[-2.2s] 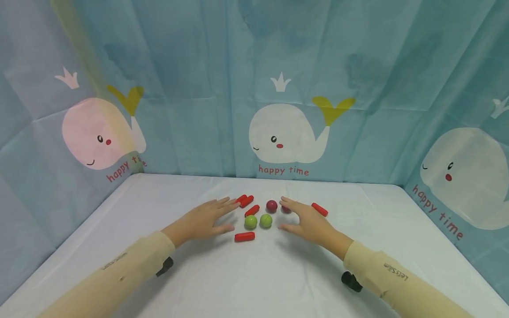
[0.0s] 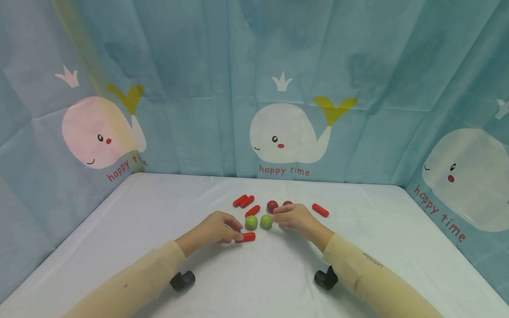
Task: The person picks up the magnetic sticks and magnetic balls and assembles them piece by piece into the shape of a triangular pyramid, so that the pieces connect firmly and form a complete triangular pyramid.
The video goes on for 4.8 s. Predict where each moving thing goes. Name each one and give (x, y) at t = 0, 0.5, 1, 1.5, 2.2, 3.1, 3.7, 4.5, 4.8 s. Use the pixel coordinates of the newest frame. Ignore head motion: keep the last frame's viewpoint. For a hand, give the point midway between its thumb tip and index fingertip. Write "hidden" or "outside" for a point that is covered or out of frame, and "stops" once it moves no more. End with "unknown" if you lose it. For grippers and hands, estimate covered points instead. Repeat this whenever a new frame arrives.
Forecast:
red magnetic stick: (247, 237) (247, 237) (247, 237) (249, 237) (255, 224) (261, 219) stops
green magnetic ball: (266, 222) (266, 222) (265, 222) (269, 221) (279, 217) stops
left hand: (238, 236) (239, 238) (239, 238) (242, 241) (249, 225) (253, 221) stops

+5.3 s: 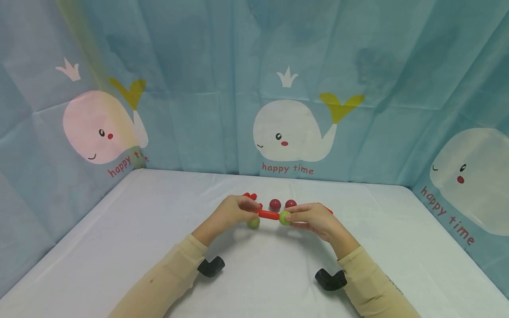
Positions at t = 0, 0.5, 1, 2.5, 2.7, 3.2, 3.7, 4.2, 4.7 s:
green magnetic ball: (285, 218) (286, 218) (286, 217) (287, 218) (287, 218) (286, 219) (286, 219) (286, 219) (287, 228)
green magnetic ball: (254, 223) (254, 223) (254, 221) (252, 219) (251, 215) (250, 212) (251, 213) stops

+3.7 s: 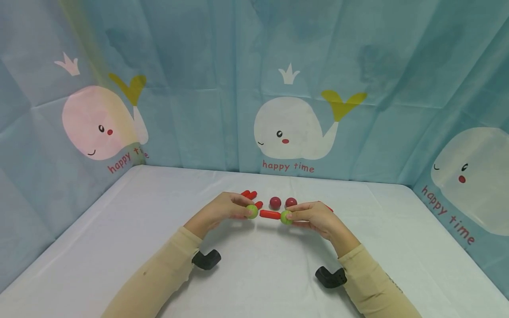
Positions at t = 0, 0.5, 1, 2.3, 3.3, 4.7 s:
red magnetic stick: (270, 215) (270, 215) (271, 220) (275, 227) (280, 234) (283, 226)
green magnetic ball: (286, 217) (286, 218) (287, 227) (292, 238) (295, 247) (296, 240)
green magnetic ball: (252, 211) (253, 212) (255, 213) (261, 216) (267, 221) (272, 213)
left hand: (249, 210) (251, 211) (252, 212) (257, 215) (261, 215) (250, 211)
right hand: (282, 214) (281, 214) (280, 224) (277, 232) (275, 233) (278, 225)

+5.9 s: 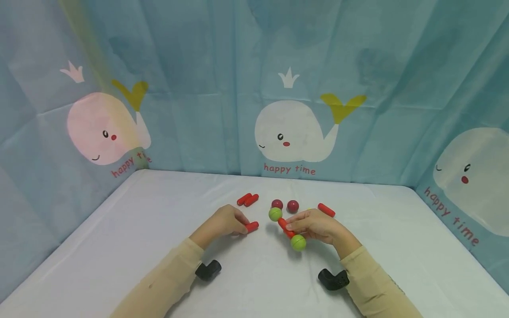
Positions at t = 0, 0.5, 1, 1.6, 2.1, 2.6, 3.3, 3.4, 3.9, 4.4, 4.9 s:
red magnetic stick: (286, 228) (286, 228) (286, 229) (286, 230) (287, 232) (288, 233) (289, 232) (290, 232) (292, 232) (295, 231) (297, 229)
green magnetic ball: (275, 214) (275, 214) (275, 215) (275, 216) (276, 218) (276, 218) (279, 217) (280, 216) (282, 216) (285, 216) (287, 214)
red magnetic stick: (251, 227) (256, 224) (260, 225) (262, 226) (263, 227) (264, 226) (266, 224) (266, 223) (267, 224) (270, 224) (273, 221)
left hand: (243, 231) (249, 228) (253, 229) (255, 229) (256, 229) (257, 230) (258, 225) (259, 222) (263, 205) (271, 201) (276, 203)
right hand: (279, 227) (280, 227) (280, 229) (280, 230) (281, 232) (282, 232) (282, 231) (283, 230) (285, 229) (288, 228) (290, 227)

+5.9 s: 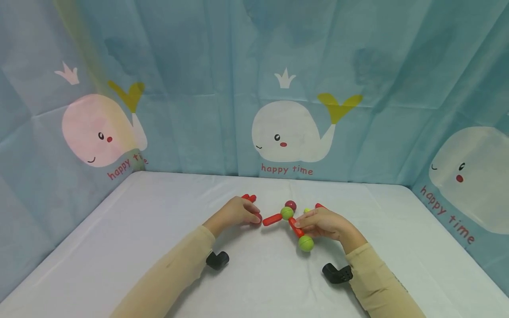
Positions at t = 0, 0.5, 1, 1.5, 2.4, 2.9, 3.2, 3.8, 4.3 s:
red magnetic stick: (297, 228) (296, 228) (295, 228) (295, 228) (294, 229) (292, 228) (288, 225) stops
green magnetic ball: (306, 243) (306, 243) (305, 243) (305, 243) (304, 244) (302, 242) (299, 238) stops
green magnetic ball: (287, 213) (287, 213) (287, 213) (287, 213) (285, 215) (282, 214) (278, 213) stops
dark red magnetic ball: (256, 220) (252, 226) (251, 228) (254, 227) (257, 230) (255, 230) stops
left hand: (255, 219) (250, 225) (249, 229) (251, 229) (253, 232) (251, 232) stops

